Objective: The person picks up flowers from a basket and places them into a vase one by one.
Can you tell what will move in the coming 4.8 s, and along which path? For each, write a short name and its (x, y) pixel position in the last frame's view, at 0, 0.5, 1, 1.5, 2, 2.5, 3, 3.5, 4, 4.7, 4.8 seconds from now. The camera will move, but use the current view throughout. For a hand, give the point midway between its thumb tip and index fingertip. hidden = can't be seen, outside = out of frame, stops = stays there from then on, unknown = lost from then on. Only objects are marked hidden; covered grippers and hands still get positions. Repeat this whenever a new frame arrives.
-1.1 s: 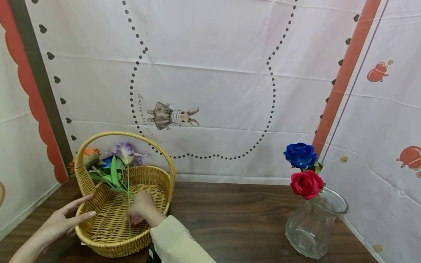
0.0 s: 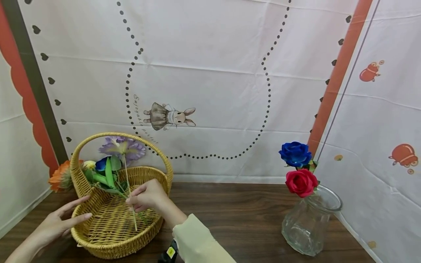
purple iris flower: (122, 150) (117, 154) (116, 168) (125, 171) (142, 178) (166, 184) (198, 175) (234, 159) (282, 128) (356, 84) (355, 84)
right hand: (124, 202) (131, 209) (149, 222) (171, 231) (196, 236) (221, 243) (249, 242) (277, 232) (307, 210) (339, 169) (338, 169)

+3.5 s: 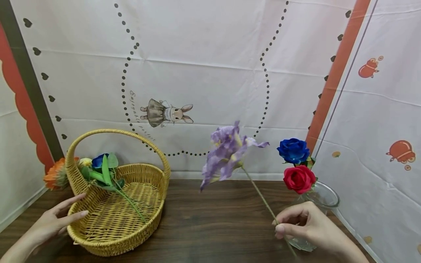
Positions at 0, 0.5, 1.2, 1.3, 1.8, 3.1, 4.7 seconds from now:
purple iris flower: (232, 156) (281, 125) (355, 80) (354, 80) (333, 103) (321, 146) (309, 168)
right hand: (275, 229) (305, 207) (338, 166) (336, 166) (320, 170) (317, 177) (313, 190)

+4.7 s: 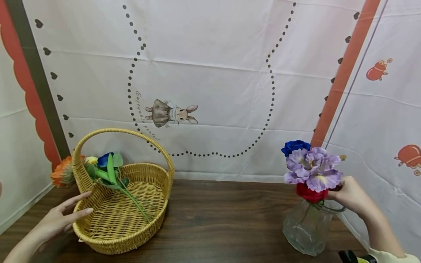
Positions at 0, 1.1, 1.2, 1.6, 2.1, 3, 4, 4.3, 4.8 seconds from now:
right hand: (319, 194) (297, 209) (287, 209) (253, 208) (216, 202) (170, 198) (141, 195) (134, 195) (124, 199)

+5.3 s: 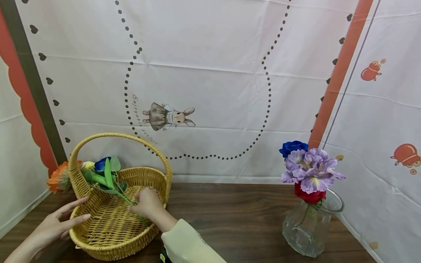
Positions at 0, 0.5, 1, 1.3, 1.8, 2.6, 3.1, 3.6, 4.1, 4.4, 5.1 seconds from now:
pale yellow tulip: (107, 182) (108, 183) (108, 182) (109, 181) (109, 180) (115, 177) (118, 168) (119, 170) (121, 177) (128, 180) (151, 185)
right hand: (130, 209) (134, 210) (135, 211) (137, 207) (138, 203) (140, 202) (142, 198) (142, 204) (151, 206) (162, 210) (189, 217)

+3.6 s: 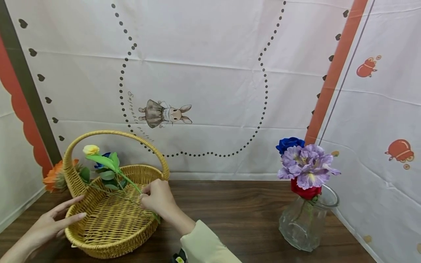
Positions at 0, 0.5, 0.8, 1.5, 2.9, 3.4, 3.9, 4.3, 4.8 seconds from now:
pale yellow tulip: (115, 169) (116, 176) (124, 179) (147, 183) (210, 192) (239, 180) (282, 154) (334, 128) (355, 118)
right hand: (138, 202) (147, 204) (158, 208) (186, 215) (247, 228) (273, 224) (304, 208) (334, 185) (339, 168)

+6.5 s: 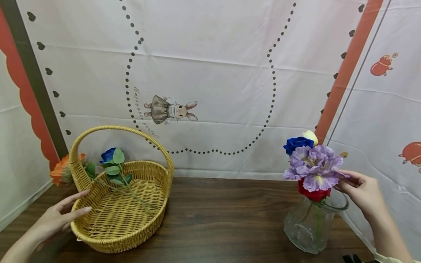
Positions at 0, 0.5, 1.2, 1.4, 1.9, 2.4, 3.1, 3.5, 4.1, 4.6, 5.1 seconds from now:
right hand: (332, 178) (358, 171) (318, 176) (300, 175) (254, 172) (213, 176) (175, 181) (157, 184) (134, 190) (126, 195) (129, 197)

